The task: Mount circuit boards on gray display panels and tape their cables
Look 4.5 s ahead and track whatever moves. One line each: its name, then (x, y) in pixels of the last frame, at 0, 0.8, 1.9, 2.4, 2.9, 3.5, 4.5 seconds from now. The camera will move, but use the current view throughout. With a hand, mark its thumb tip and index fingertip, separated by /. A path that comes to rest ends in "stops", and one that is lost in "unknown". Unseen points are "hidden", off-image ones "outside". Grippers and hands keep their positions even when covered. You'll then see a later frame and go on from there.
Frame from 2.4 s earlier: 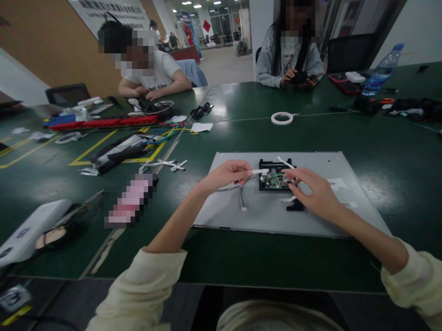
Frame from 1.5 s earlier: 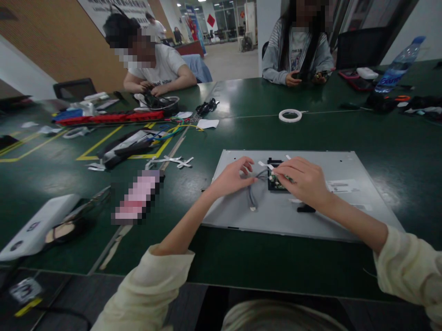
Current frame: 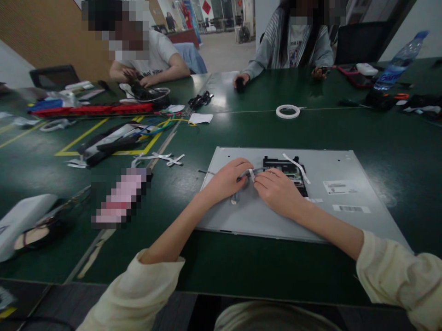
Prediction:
left hand: (243, 178)/(255, 172) (245, 180)/(257, 168) (254, 185)/(254, 159) (254, 188)/(254, 162) (255, 189)/(255, 161) (252, 193)/(259, 167) (250, 195)/(260, 170)

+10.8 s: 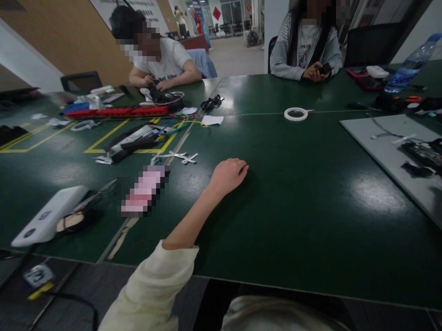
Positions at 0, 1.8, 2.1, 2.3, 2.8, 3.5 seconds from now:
green circuit board in black bracket with cables: (423, 154) hidden hidden (418, 138) (316, 179) (290, 194)
left hand: (247, 168)/(246, 169) (247, 168)/(247, 169) (247, 168)/(247, 170) (247, 169)/(247, 170) (247, 163)/(249, 157) (275, 184)/(274, 172)

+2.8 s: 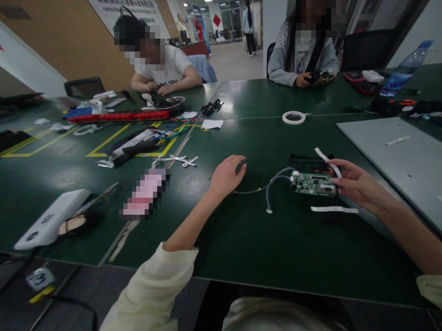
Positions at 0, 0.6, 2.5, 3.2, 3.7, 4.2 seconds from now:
green circuit board in black bracket with cables: (313, 181) (287, 196) (283, 197) (280, 185) (283, 199) (282, 197)
white tape strip: (397, 141) (397, 141) hidden (237, 203) (241, 197) (240, 198)
left hand: (246, 166)/(248, 160) (273, 186)/(273, 174) (270, 188)/(268, 176) (263, 189)/(266, 178) (272, 193)/(270, 183) (272, 192)/(267, 181)
right hand: (333, 181)/(328, 162) (314, 196)/(302, 175) unknown

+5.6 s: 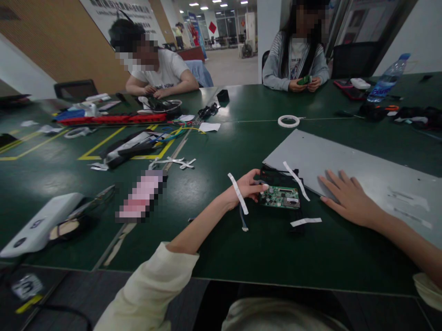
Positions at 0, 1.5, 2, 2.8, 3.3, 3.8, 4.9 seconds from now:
gray display panel: (359, 182) (331, 183) (317, 187) (300, 192) (287, 200) stops
green circuit board in black bracket with cables: (280, 194) (279, 192) (278, 191) (273, 184) (279, 187) (282, 187) (282, 185)
white tape strip: (238, 193) (238, 192) (237, 193) (228, 186) (239, 191) (244, 202) (246, 203)
white tape strip: (306, 221) (329, 184) (334, 173) (339, 162) (332, 166) (331, 166) (337, 162)
left hand: (269, 188)/(267, 177) (268, 187)/(266, 176) (268, 186)/(265, 175) (261, 177)/(259, 168) (270, 182)/(264, 175) (271, 199)/(267, 165) (272, 203)/(269, 166)
right hand: (324, 200)/(320, 178) (336, 193)/(335, 196) unknown

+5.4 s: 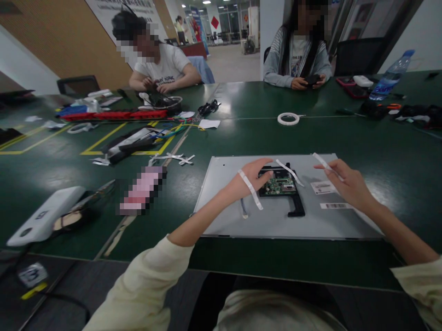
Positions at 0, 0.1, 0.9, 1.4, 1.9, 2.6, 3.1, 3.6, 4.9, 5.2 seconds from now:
white tape strip: (251, 189) (257, 187) (268, 189) (270, 190) (270, 190) (276, 194) (272, 214) (277, 221) (267, 218) (264, 213)
white tape strip: (323, 163) (314, 163) (303, 169) (299, 179) (307, 182) (304, 193) (299, 201) stops
left hand: (272, 174)/(276, 161) (277, 172)/(282, 161) (283, 176)/(287, 163) (283, 176)/(286, 164) (283, 176)/(283, 165) (302, 190)/(297, 195) (295, 201)/(290, 207) (291, 201)/(286, 204) (284, 205)/(276, 207) (284, 202)/(274, 205)
right hand: (325, 173)/(320, 170) (317, 174)/(312, 171) (306, 179)/(302, 177) (304, 186)/(299, 184) (317, 185)/(314, 191) (308, 195)/(311, 203) (306, 201)/(308, 208) (304, 199)/(311, 208) unknown

